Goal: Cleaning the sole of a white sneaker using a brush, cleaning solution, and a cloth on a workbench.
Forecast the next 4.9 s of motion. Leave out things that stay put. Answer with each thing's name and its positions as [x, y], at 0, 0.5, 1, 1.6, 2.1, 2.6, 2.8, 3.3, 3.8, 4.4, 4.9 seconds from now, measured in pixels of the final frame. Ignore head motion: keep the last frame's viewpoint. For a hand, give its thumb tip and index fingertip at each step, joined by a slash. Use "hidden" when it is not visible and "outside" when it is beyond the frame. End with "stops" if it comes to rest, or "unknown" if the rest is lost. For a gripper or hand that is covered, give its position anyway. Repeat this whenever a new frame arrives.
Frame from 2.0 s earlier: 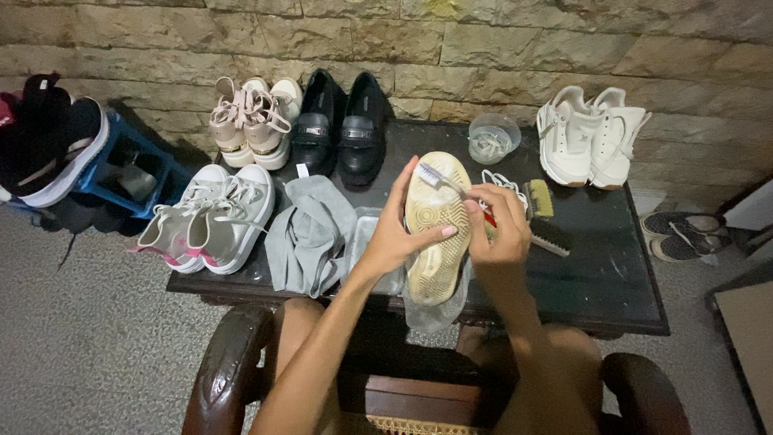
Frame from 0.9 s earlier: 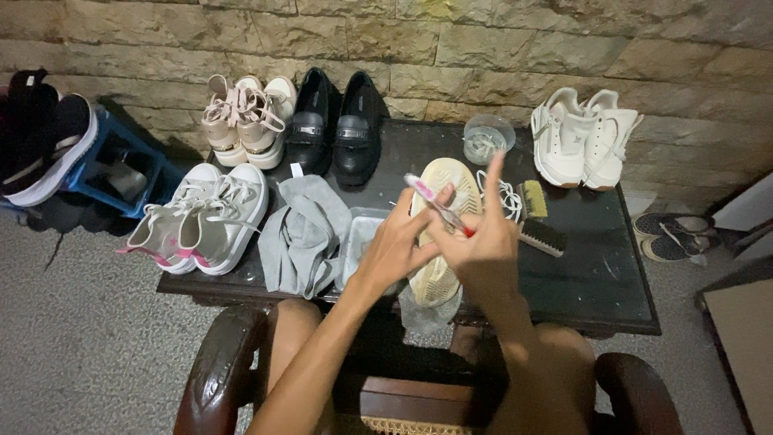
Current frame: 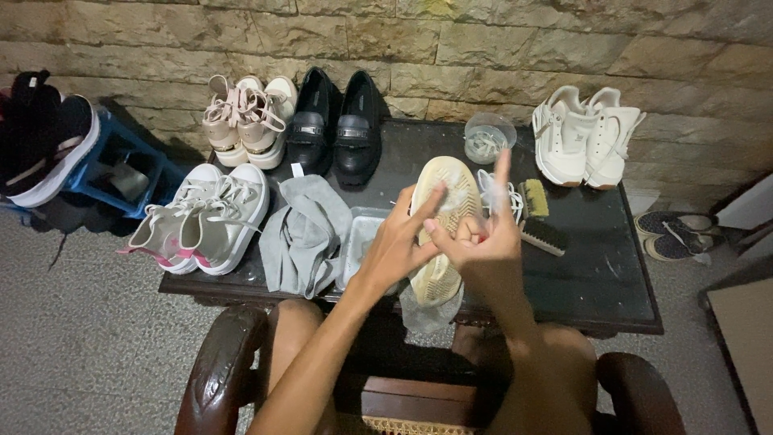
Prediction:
white sneaker with yellowed sole: [441, 231] [437, 229] [435, 226] [438, 228] [442, 230] [440, 227] [439, 228] [438, 231] [432, 228] [378, 238] [320, 225]
toothbrush with red handle: [476, 230] [511, 192] [452, 206] [481, 182] [481, 179] [480, 180] [485, 178] [476, 194] [476, 192] [448, 224] [410, 245]
left hand: [453, 242]/[445, 185] [451, 236]/[418, 170] [445, 230]/[415, 168] [447, 235]/[421, 171] [449, 238]/[425, 175] [450, 235]/[422, 170] [449, 237]/[421, 172] [447, 238]/[423, 175] [439, 232]/[409, 171] [379, 242]/[369, 183] [278, 197]/[309, 178]
right hand: [433, 226]/[504, 157] [545, 199]/[470, 187] [459, 212]/[449, 205] [495, 186]/[492, 182] [492, 187]/[496, 185] [493, 184]/[493, 181] [503, 183]/[500, 183] [485, 197]/[485, 195] [485, 197]/[482, 194] [445, 224]/[438, 211] [405, 246]/[401, 246]

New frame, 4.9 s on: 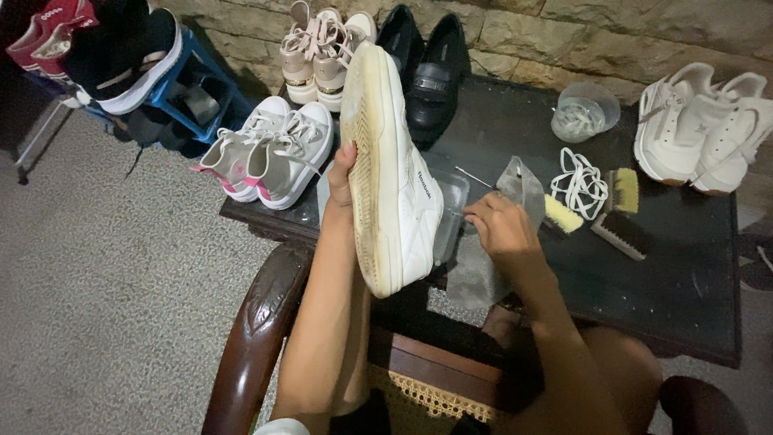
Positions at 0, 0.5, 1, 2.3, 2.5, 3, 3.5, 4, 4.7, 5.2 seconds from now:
white sneaker with yellowed sole: [386, 175] [392, 174] [394, 176] [440, 186] [499, 202] [525, 197] stops
toothbrush with red handle: [473, 214] [495, 209] [496, 220] [535, 215] [588, 164] [589, 175] [578, 174] [578, 162] [574, 163] [593, 152]
left hand: [350, 137]/[383, 122] [358, 138]/[384, 120] [358, 136]/[386, 120] [435, 164]/[440, 127] [501, 190]/[492, 130] [539, 196]/[514, 126] [543, 203]/[526, 130] [543, 204]/[523, 128] [536, 198]/[511, 128] [539, 208]/[517, 133]
right hand: [468, 214]/[464, 214] [493, 209]/[489, 208] [496, 220]/[493, 223] [542, 221]/[533, 211] [594, 183]/[589, 167] [604, 180]/[597, 168] [593, 176]/[595, 173] [594, 167]/[594, 166] [594, 166]/[588, 167] [613, 158]/[613, 160]

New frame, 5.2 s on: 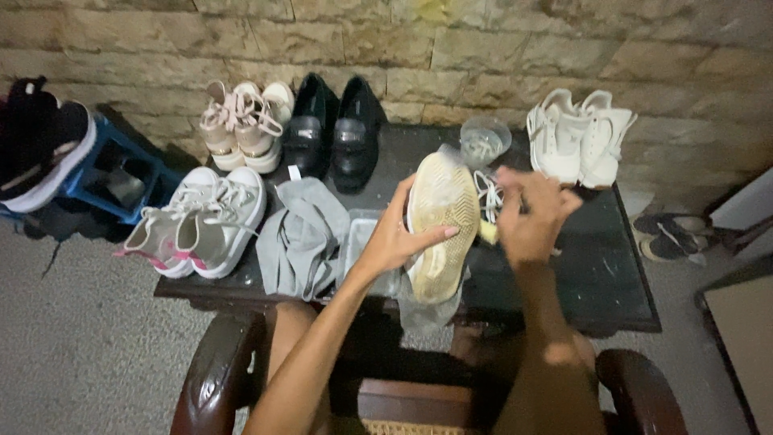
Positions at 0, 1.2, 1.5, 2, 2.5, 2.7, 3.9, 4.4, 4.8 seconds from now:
toothbrush with red handle: [486, 175] [487, 174] [475, 194] [460, 202] [453, 212] [470, 196] [474, 194] [476, 201] [476, 193]
right hand: [502, 178]/[502, 179] [502, 179]/[499, 174] [489, 194]/[495, 192] [469, 208]/[470, 207] [460, 213]/[461, 210] [476, 198]/[478, 200] [488, 200]/[487, 200] [483, 200]/[486, 199] [484, 193]/[486, 192]

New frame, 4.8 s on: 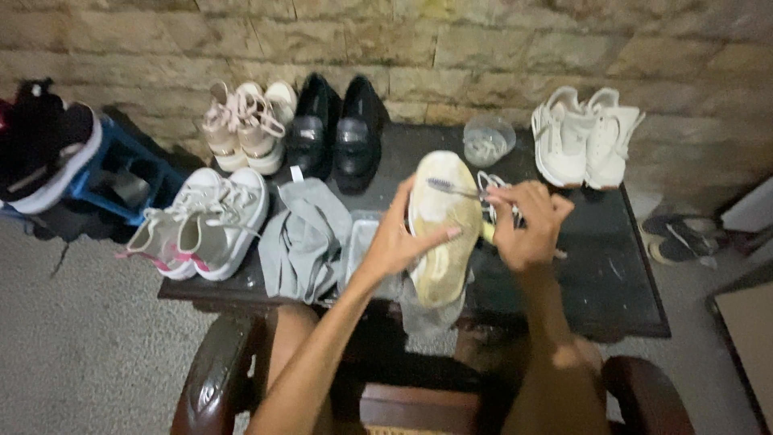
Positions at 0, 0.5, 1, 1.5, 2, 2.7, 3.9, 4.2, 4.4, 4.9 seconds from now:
toothbrush with red handle: [478, 196] [466, 197] [455, 216] [458, 205] [456, 202] [463, 193] [471, 197] [467, 203] [480, 189] [474, 207]
left hand: [457, 232]/[424, 170] [457, 233]/[424, 174] [453, 229]/[421, 168] [450, 229]/[418, 169] [451, 229]/[421, 169] [451, 231]/[422, 172] [444, 223]/[416, 168] [443, 223]/[416, 169] stops
right hand: [486, 196]/[488, 194] [473, 200]/[476, 204] [463, 216]/[464, 215] [465, 207]/[471, 207] [462, 206]/[466, 205] [471, 196]/[472, 195] [479, 202]/[482, 201] [471, 204]/[472, 205] [493, 193]/[492, 197] [482, 208]/[480, 205]

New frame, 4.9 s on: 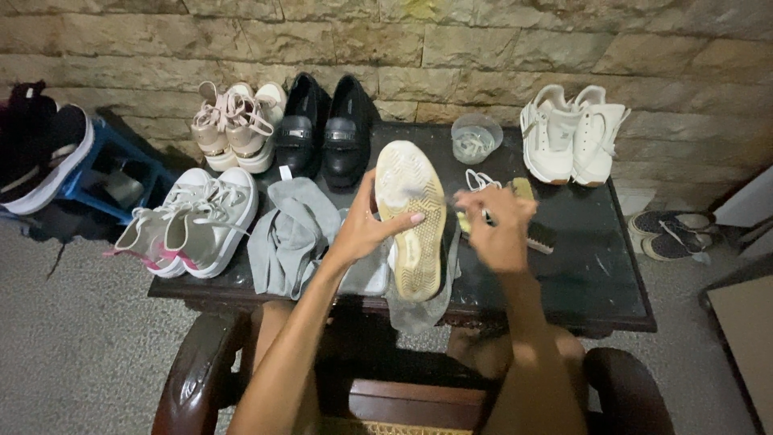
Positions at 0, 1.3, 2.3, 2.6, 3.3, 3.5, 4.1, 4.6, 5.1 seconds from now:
toothbrush with red handle: [454, 201] [464, 178] [455, 186] [450, 188] [445, 191] [437, 199] [433, 203] [440, 198] [454, 188]
right hand: [462, 201]/[460, 198] [475, 181]/[477, 181] [470, 186]/[462, 189] [455, 193]/[456, 181] [450, 200]/[452, 193] [440, 209]/[441, 203] [436, 214]/[435, 205] [444, 216]/[446, 207] [457, 201]/[458, 189]

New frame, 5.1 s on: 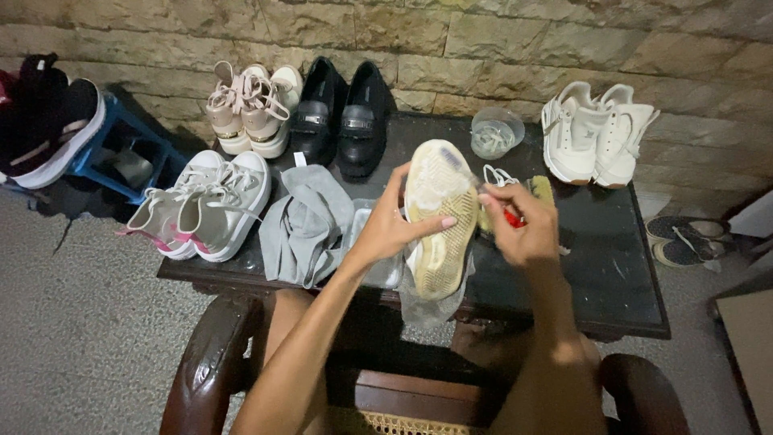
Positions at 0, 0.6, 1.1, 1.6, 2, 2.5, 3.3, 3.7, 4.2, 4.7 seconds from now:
toothbrush with red handle: [482, 187] [476, 195] [481, 197] [482, 194] [473, 208] [483, 199] [486, 198] [494, 193] [488, 197] [483, 195]
left hand: [452, 222]/[422, 162] [446, 220]/[418, 160] [441, 216]/[412, 160] [440, 215]/[410, 162] stops
right hand: [484, 201]/[486, 189] [480, 207]/[480, 196] [485, 209]/[486, 200] [485, 208]/[486, 199] [481, 220]/[480, 212] [490, 210]/[486, 205] [492, 209]/[491, 202] [501, 204]/[500, 198] [495, 203]/[495, 197] [492, 199]/[488, 189]

